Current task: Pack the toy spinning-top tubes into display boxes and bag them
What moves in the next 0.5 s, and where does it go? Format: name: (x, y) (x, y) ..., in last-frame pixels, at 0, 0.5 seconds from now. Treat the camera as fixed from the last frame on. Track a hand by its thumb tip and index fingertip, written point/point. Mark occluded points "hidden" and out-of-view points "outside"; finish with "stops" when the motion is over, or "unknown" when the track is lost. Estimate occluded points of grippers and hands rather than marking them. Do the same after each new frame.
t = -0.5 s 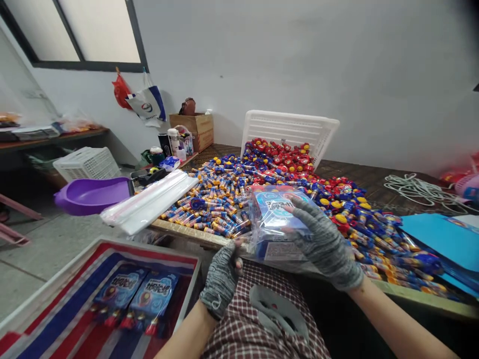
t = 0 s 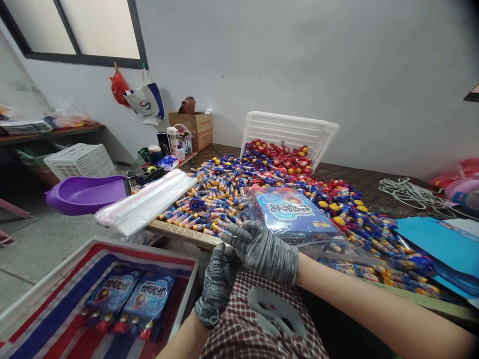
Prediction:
left hand: (224, 242)/(231, 242) (248, 263)/(245, 252)
right hand: (234, 252)/(226, 246) (243, 250)/(242, 236)

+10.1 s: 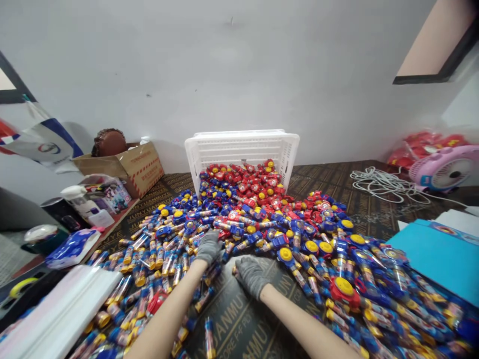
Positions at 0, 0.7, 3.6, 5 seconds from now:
yellow-capped candy tube: (236, 270) (256, 303) hidden hidden
red spinning-top launcher: (222, 235) (219, 257) hidden hidden
left hand: (219, 242)/(218, 233) (220, 261)/(217, 241) (250, 223)/(248, 217) unknown
right hand: (237, 274)/(237, 266) (259, 308)/(252, 293) unknown

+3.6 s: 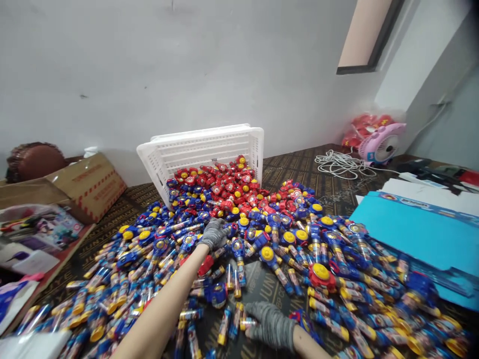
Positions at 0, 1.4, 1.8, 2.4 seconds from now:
blue spinning-top launcher: (223, 233) hidden hidden (157, 353)

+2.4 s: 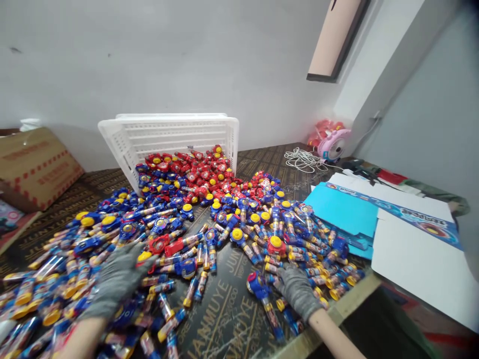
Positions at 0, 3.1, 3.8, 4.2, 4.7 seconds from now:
blue spinning-top launcher: hidden (247, 252) (237, 247) stops
yellow-capped candy tube: hidden (272, 265) (251, 265) (251, 265) hidden
blue launcher with yellow top: hidden hidden (262, 202) (250, 211) (252, 250)
yellow-capped candy tube: hidden hidden hidden (298, 258) (275, 261)
left hand: (154, 255)/(149, 249) (257, 248)/(256, 242) (260, 202)/(265, 199) (257, 213)/(255, 210) (263, 250)/(258, 245)
right hand: (278, 279)/(274, 268) (275, 257)/(272, 264) (299, 270)/(294, 268) (294, 263)/(293, 259) (276, 266)/(272, 256)

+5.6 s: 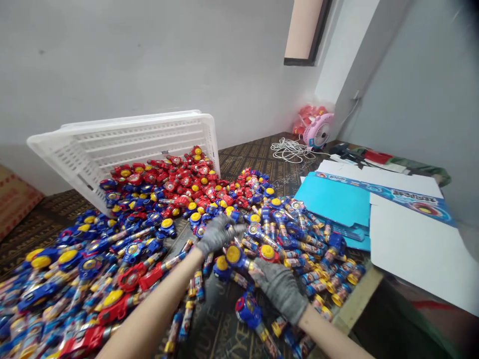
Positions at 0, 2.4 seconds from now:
left hand: (238, 228)/(234, 229) (224, 257)/(226, 253)
right hand: (251, 271)/(250, 262) (246, 279)/(248, 293)

